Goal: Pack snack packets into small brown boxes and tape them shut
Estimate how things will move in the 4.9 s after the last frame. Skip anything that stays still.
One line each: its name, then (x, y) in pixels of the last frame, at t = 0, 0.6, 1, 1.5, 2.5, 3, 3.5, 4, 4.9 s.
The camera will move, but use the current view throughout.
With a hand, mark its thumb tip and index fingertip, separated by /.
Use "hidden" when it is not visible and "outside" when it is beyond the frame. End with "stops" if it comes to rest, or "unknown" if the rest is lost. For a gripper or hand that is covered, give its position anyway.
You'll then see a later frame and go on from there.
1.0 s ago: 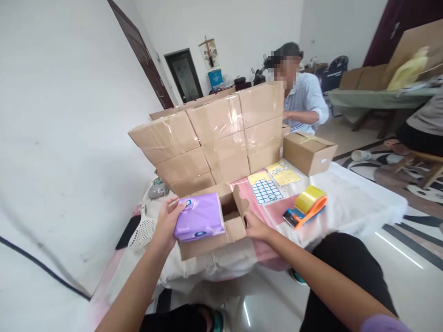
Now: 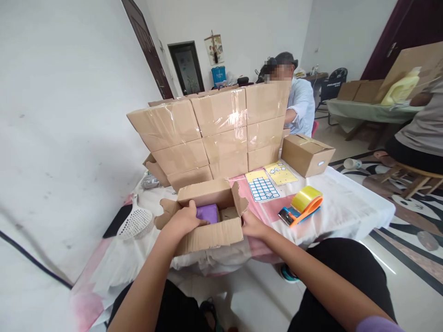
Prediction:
small brown cardboard box with worn flaps: (206, 221) (208, 216) (212, 217) (212, 214) (216, 217) stops
orange and blue tape dispenser with yellow roll: (302, 207) (302, 207) (302, 207) (302, 207) (299, 207) (278, 226) (272, 224) (288, 218) (283, 245)
left hand: (204, 221)/(194, 210) (194, 211)/(190, 207) (178, 235)/(181, 205) (184, 215)/(182, 204) (218, 217)/(215, 203) (268, 246)/(265, 236) (272, 241)/(265, 254) (290, 267)/(279, 278) (283, 261)/(262, 212)

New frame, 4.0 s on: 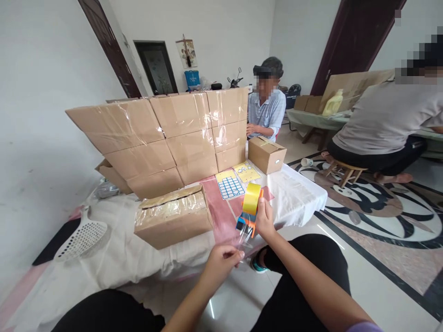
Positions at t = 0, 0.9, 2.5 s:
orange and blue tape dispenser with yellow roll: (250, 210) (246, 235) (262, 244)
left hand: (246, 252)/(238, 265) (237, 247)/(222, 206) (240, 263)/(242, 273)
right hand: (262, 197)/(252, 206) (256, 221)/(241, 229) (277, 204)/(270, 237)

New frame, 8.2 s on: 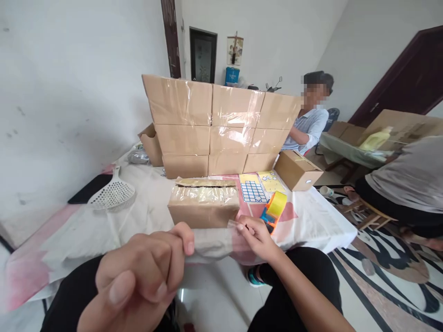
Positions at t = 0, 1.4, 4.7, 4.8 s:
strip of clear tape: (216, 231) (165, 196) (256, 219) (258, 220)
left hand: (118, 282)/(142, 307) (65, 217)/(94, 240) unknown
right hand: (238, 226)/(243, 236) (199, 172)/(203, 190) (265, 221)/(261, 238) (267, 221)/(263, 239)

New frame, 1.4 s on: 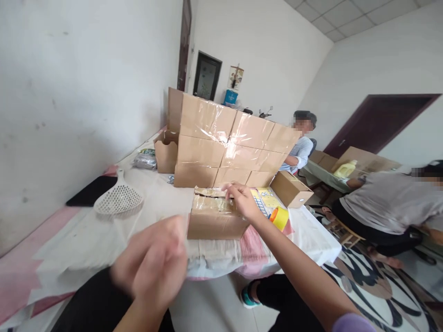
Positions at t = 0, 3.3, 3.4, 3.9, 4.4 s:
strip of clear tape: (209, 205) (275, 230) (277, 231) (267, 222) (246, 227)
right hand: (226, 185)/(226, 201) (284, 231)/(278, 248) (286, 232)/(280, 248) (276, 223)/(269, 240) (258, 240)/(255, 254)

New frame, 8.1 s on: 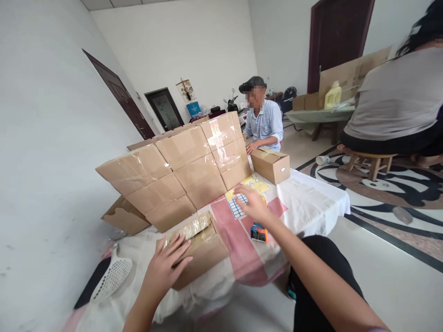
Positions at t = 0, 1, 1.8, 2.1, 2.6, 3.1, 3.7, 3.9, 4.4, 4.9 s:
small white label sticker: hidden (256, 174) (233, 221) (230, 233) (231, 233) (224, 238) (227, 235) (228, 235) (225, 238) hidden
left hand: (188, 257)/(191, 242) (180, 264)/(186, 250) (183, 259)/(185, 248) stops
right hand: (237, 197)/(232, 194) (255, 172)/(257, 172) (236, 225)/(229, 223) (234, 234)/(227, 234) (228, 236)/(229, 236) (224, 240)/(225, 240) (225, 235)/(228, 232) (227, 234)/(227, 232) (224, 238)/(224, 238) (222, 238)/(221, 238)

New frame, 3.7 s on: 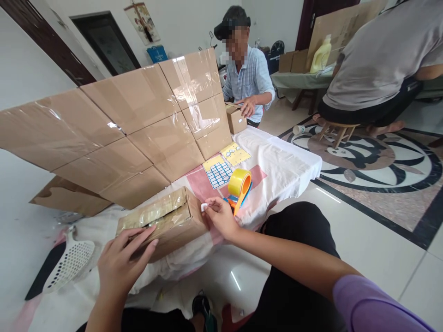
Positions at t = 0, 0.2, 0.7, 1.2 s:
right hand: (202, 206)/(206, 203) (204, 205)/(205, 203) (201, 209)/(202, 209) (199, 209)/(199, 209)

